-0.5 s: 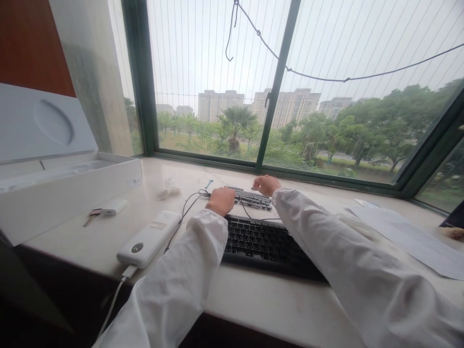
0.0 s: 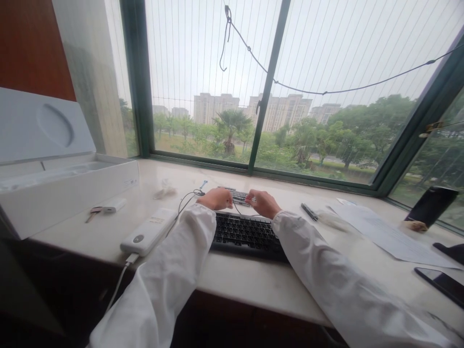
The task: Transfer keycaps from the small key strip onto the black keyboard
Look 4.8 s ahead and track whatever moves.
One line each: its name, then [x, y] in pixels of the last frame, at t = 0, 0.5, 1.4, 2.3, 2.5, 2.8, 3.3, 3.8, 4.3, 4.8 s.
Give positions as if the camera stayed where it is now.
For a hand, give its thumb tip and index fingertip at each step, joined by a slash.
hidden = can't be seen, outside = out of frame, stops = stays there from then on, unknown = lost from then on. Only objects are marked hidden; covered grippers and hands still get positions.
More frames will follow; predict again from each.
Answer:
small black keycap: [246, 201] [240, 209] [238, 216] [238, 215] [238, 216] [238, 216] [237, 217] hidden hidden hidden
left hand: [233, 208]/[232, 208] [237, 210]/[235, 210] [238, 216]/[238, 214] [239, 218]/[238, 215] [239, 218]/[237, 214] [239, 218]/[237, 215] [238, 218]/[237, 216] [235, 207]/[232, 205] [226, 201]/[220, 201] [227, 200]/[220, 199]
right hand: [246, 201]/[247, 201] [242, 210]/[243, 210] [240, 216]/[239, 215] [240, 217]/[239, 215] [239, 216]/[240, 215] [240, 215]/[239, 216] [242, 217]/[239, 218] [249, 204]/[249, 204] [253, 199]/[253, 200] [242, 189]/[243, 189]

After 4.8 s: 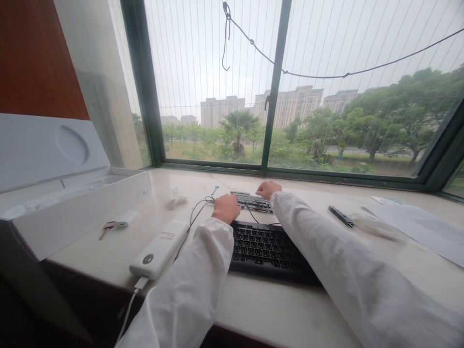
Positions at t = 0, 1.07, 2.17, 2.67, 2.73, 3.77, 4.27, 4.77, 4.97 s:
small black keycap: hidden [258, 201] [250, 224] [249, 225] [249, 225] [249, 228] hidden hidden hidden
left hand: [241, 208]/[233, 206] [246, 206]/[239, 206] [251, 225]/[249, 223] [251, 227]/[248, 223] [251, 227]/[249, 224] [249, 226]/[249, 226] [250, 227]/[250, 227] [240, 209]/[237, 208] [235, 209]/[233, 209]
right hand: [257, 193]/[257, 193] [257, 202]/[258, 202] [251, 225]/[252, 223] [252, 226]/[251, 224] [252, 226]/[251, 224] [252, 228]/[252, 226] [252, 228]/[251, 227] [260, 211]/[260, 210] [264, 207]/[265, 207]

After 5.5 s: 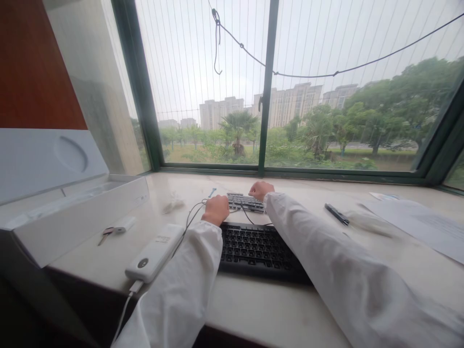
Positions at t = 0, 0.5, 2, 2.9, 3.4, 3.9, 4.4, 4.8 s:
left hand: [227, 209]/[226, 209] [225, 207]/[224, 206] [238, 227]/[238, 223] stops
right hand: [249, 195]/[250, 195] [243, 195]/[244, 193] [240, 227]/[241, 225] [240, 228]/[240, 225] [242, 226]/[239, 225] [242, 227]/[240, 227] [244, 213]/[244, 211] [248, 193]/[250, 194]

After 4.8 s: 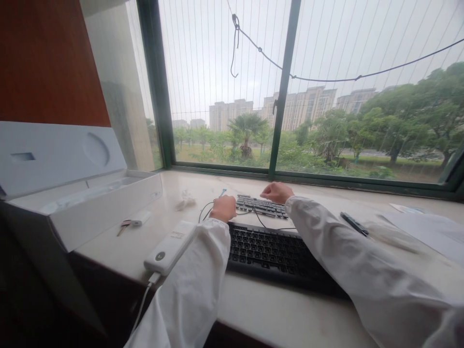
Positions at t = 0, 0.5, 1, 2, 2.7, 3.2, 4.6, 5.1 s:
left hand: [235, 215]/[233, 212] [234, 209]/[233, 207] [235, 208]/[233, 206] [236, 209]/[234, 207] [235, 207]/[233, 205] [234, 206]/[234, 204] [245, 225]/[243, 220] [244, 227]/[243, 223]
right hand: [260, 196]/[262, 197] [256, 196]/[256, 195] [255, 196]/[255, 196] [259, 200]/[256, 200] [252, 194]/[251, 194] [250, 196]/[251, 195] [246, 227]/[248, 224] [247, 227]/[246, 225]

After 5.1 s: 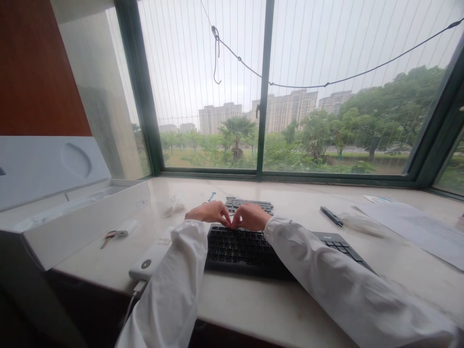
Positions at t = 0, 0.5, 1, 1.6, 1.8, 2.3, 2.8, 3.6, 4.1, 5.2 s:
left hand: [230, 228]/[230, 224] [230, 229]/[230, 224] [230, 230]/[229, 225] [230, 231]/[230, 225] [230, 230]/[230, 225] [229, 231]/[230, 226] [228, 231]/[230, 226] [230, 231]/[230, 226] [230, 232]/[230, 226] [230, 233]/[221, 220]

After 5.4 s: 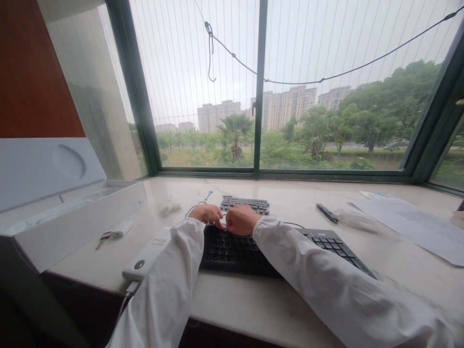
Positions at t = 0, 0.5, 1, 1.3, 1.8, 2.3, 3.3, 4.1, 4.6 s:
left hand: [226, 233]/[217, 216] [223, 222]/[213, 218] [215, 216]/[205, 223] [217, 213]/[207, 223] [224, 210]/[217, 221] unknown
right hand: [229, 227]/[231, 229] [233, 219]/[233, 219] [235, 229]/[237, 223] [240, 231]/[240, 225] [242, 218]/[245, 215] [234, 195]/[236, 194] [232, 193]/[234, 191] [230, 226]/[232, 222] [232, 229]/[234, 226]

